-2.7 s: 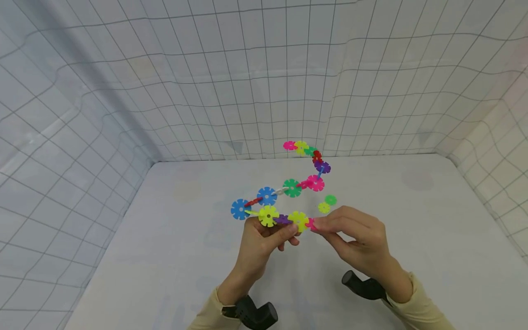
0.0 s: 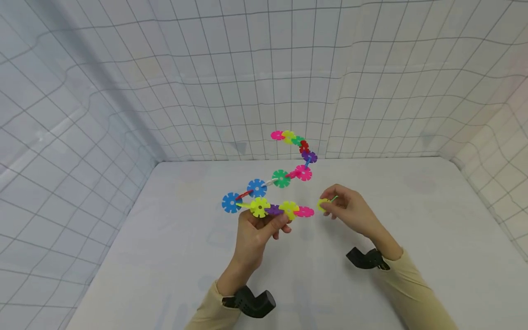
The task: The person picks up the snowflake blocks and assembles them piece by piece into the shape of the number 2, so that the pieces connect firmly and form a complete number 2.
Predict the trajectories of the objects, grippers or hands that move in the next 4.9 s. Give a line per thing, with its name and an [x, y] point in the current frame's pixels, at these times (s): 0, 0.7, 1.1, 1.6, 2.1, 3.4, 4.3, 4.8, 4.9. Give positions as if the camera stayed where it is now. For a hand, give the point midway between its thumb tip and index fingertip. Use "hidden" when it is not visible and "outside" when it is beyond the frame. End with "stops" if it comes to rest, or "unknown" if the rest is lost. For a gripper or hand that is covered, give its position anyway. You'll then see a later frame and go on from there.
pink snowflake block: [304, 212] [305, 212] [306, 214] [310, 218] stops
yellow snowflake block: [323, 204] [325, 215] [325, 217] [324, 220] [324, 221] [322, 220] stops
left hand: [277, 215] [279, 215] [280, 217] [284, 220] [283, 221] [283, 219] stops
right hand: [312, 205] [317, 213] [316, 216] [317, 221] [317, 224] [316, 222] [314, 217] [316, 215] [318, 215]

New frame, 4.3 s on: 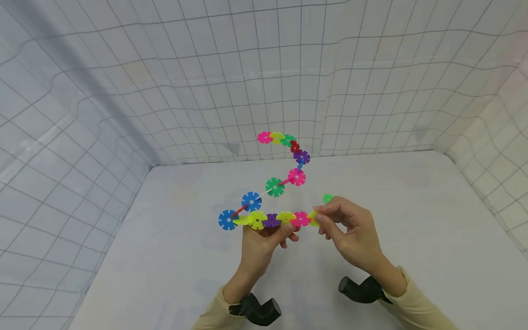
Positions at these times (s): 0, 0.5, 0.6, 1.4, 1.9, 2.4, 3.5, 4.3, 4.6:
multicolored snowflake block chain: [275, 187] [275, 188] [273, 187] [268, 183] [275, 186] [275, 191] [267, 183] [262, 180] [257, 179]
pink snowflake block: [300, 219] [304, 222] [301, 221] [295, 217] [299, 222] [300, 225] [290, 210] [286, 209] [282, 207]
yellow snowflake block: [314, 218] [315, 217] [317, 216] [315, 221] [315, 223] [314, 225] [305, 209] [300, 207] [297, 205]
left hand: [281, 218] [281, 218] [280, 219] [277, 217] [279, 219] [285, 229] [276, 214] [271, 212] [266, 210]
right hand: [307, 217] [309, 215] [311, 214] [307, 219] [307, 223] [309, 226] [319, 190] [318, 202] [316, 207]

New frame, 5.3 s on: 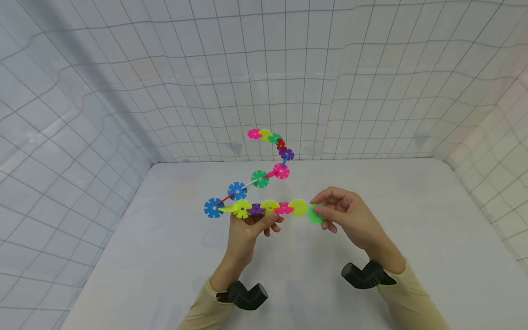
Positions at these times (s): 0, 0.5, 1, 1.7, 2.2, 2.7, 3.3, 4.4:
right hand: [306, 209] [308, 209] [309, 211] [309, 211] [311, 215] [313, 218] [307, 219] [309, 220]

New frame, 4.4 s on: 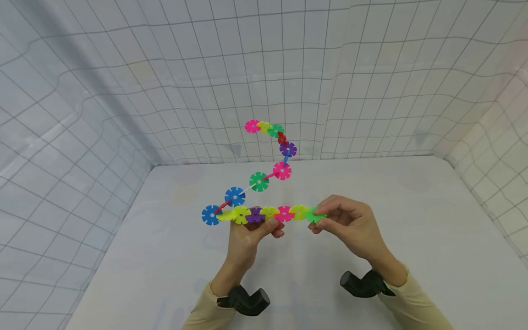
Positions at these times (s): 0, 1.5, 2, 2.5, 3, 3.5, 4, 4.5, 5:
multicolored snowflake block chain: [259, 182] [257, 180] [257, 180] [257, 181] [260, 181] [259, 181] [261, 182] [264, 187] [271, 194]
left hand: [269, 219] [266, 215] [264, 215] [263, 215] [265, 216] [264, 215] [269, 219] [274, 224] [276, 228]
right hand: [309, 220] [310, 207] [311, 212] [311, 211] [313, 211] [319, 211] [311, 211] stops

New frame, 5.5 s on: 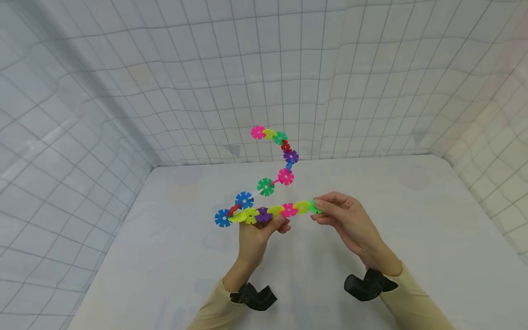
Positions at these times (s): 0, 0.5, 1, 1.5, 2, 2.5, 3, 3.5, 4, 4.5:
multicolored snowflake block chain: [266, 186] [268, 206] [271, 215] stops
pink snowflake block: [289, 210] [290, 225] [291, 233] [291, 233] [292, 236] [294, 237] hidden hidden hidden hidden
yellow snowflake block: [302, 207] [301, 224] [303, 230] [301, 233] stops
light green snowflake block: [314, 206] [314, 224] [314, 231] [312, 232] [312, 233] stops
left hand: [276, 216] [277, 230] [280, 237] [280, 237] [282, 243] [289, 244] [294, 237] stops
right hand: [309, 203] [305, 226] [304, 233] [302, 236] stops

